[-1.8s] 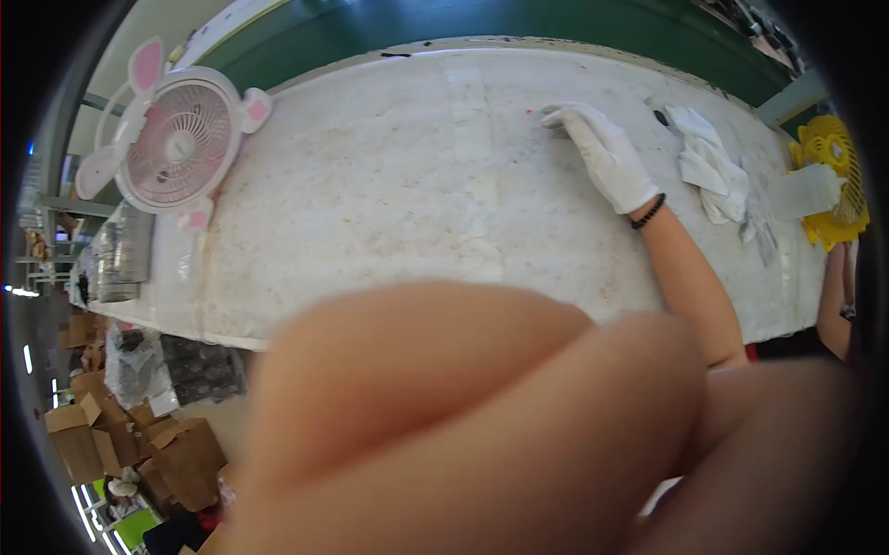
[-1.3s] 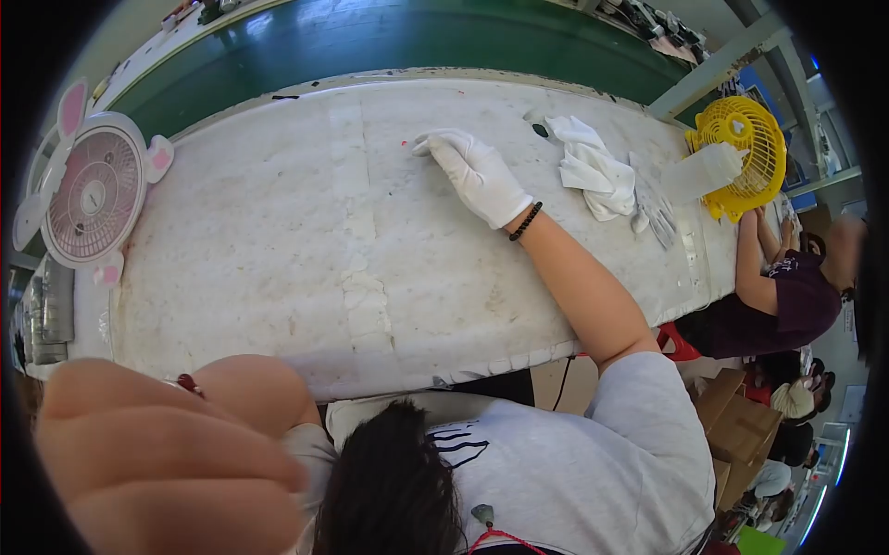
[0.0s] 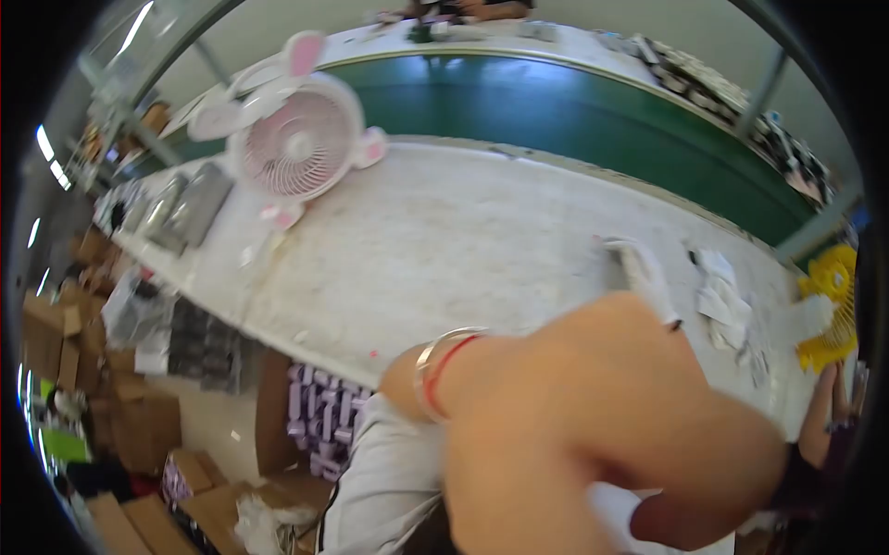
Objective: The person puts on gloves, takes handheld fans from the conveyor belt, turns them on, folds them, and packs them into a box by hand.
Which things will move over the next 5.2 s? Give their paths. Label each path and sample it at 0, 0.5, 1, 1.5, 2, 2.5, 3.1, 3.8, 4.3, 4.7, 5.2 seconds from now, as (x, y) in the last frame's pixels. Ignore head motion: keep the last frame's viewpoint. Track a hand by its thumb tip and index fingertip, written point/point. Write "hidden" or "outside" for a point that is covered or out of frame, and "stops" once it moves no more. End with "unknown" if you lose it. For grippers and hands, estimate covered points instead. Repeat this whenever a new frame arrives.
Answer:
left hand: outside/(623, 525) (657, 545)/(653, 518) (666, 536)/(663, 516) (623, 545)/(618, 533) (629, 547)/(624, 542) outside/(631, 520) (632, 252)/(666, 211) (614, 275)/(656, 250) (615, 275)/(653, 244) (616, 276)/(656, 254) (613, 274)/(646, 240)
right hand: (624, 251)/(611, 247) (624, 248)/(609, 248) (624, 249)/(608, 249) (624, 250)/(608, 249) (622, 252)/(608, 249) (622, 255)/(615, 249) (702, 231)/(651, 216) (712, 237)/(663, 213) stops

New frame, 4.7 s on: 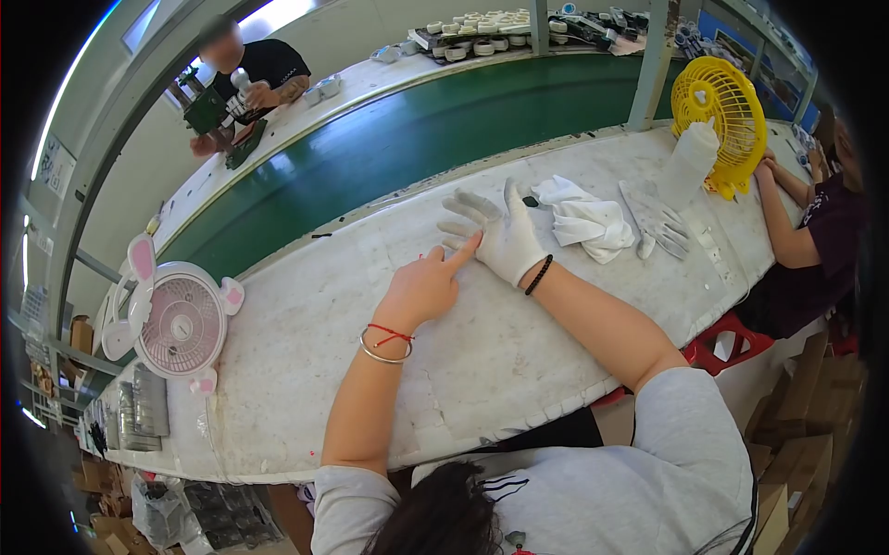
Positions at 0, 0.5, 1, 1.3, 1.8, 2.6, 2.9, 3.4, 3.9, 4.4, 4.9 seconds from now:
left hand: (446, 280)/(472, 234) (445, 279)/(458, 228) (445, 275)/(460, 226) (445, 279)/(472, 239) (451, 278)/(466, 232) (451, 274)/(456, 229) (449, 277)/(471, 235) (462, 273)/(474, 226) (463, 265)/(464, 223) (414, 233)/(436, 221) (400, 219)/(432, 211)

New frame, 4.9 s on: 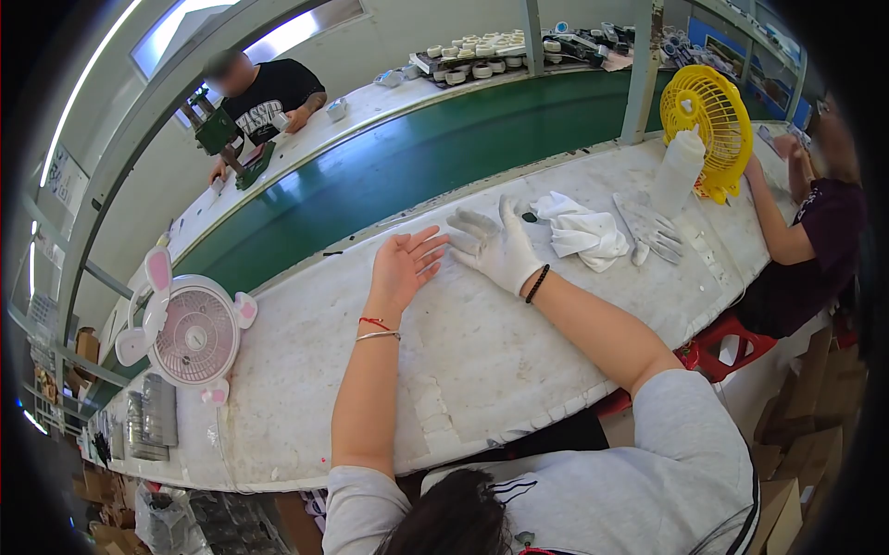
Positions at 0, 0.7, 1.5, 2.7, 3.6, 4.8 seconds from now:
left hand: (409, 235)/(438, 228) (415, 235)/(448, 232) (420, 232)/(423, 233) (519, 289)/(475, 228) (530, 302)/(493, 230) (535, 313)/(555, 266)
right hand: (509, 194)/(458, 213) (505, 194)/(458, 213) (455, 264)/(446, 228) (515, 197)/(462, 204) (510, 195)/(466, 200) (523, 192)/(462, 200)

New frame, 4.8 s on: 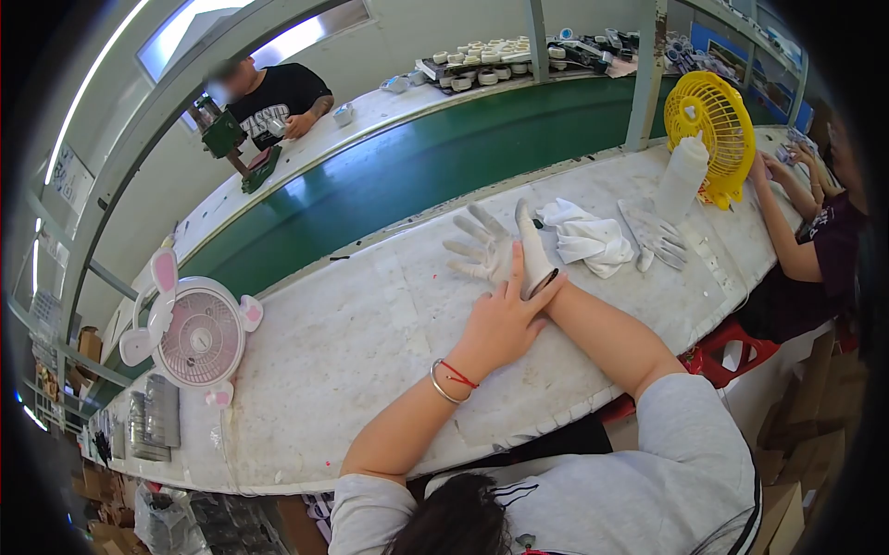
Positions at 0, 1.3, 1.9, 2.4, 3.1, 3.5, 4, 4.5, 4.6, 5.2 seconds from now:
left hand: (541, 319)/(561, 272) (522, 320)/(534, 312) (464, 245)/(464, 223) (520, 272)/(495, 230) (548, 306)/(521, 243) (534, 299)/(501, 233) stops
right hand: (530, 199)/(469, 206) (526, 201)/(462, 219) (527, 199)/(476, 207) (514, 207)/(473, 215) (531, 198)/(477, 205) (515, 200)/(461, 218) (505, 197)/(448, 243) (506, 198)/(449, 248) (506, 198)/(449, 248) (503, 202)/(474, 258)

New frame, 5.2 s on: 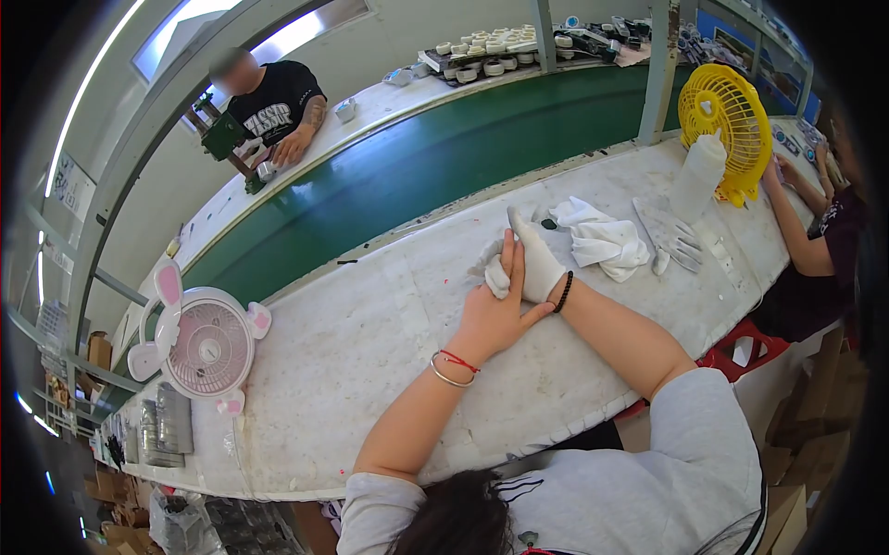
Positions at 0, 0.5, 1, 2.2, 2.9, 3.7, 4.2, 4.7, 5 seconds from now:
left hand: (551, 308)/(515, 239) (550, 308)/(516, 239) (550, 309)/(516, 240) (549, 310)/(513, 240) (551, 311)/(515, 239) outside outside outside (517, 478)/(516, 458)
right hand: (516, 206)/(486, 265) (518, 204)/(498, 258) (515, 207)/(496, 261) (509, 210)/(498, 255) (510, 210)/(495, 255) (504, 213)/(470, 256) (501, 218)/(466, 259) (500, 219)/(467, 258) (508, 212)/(466, 250)

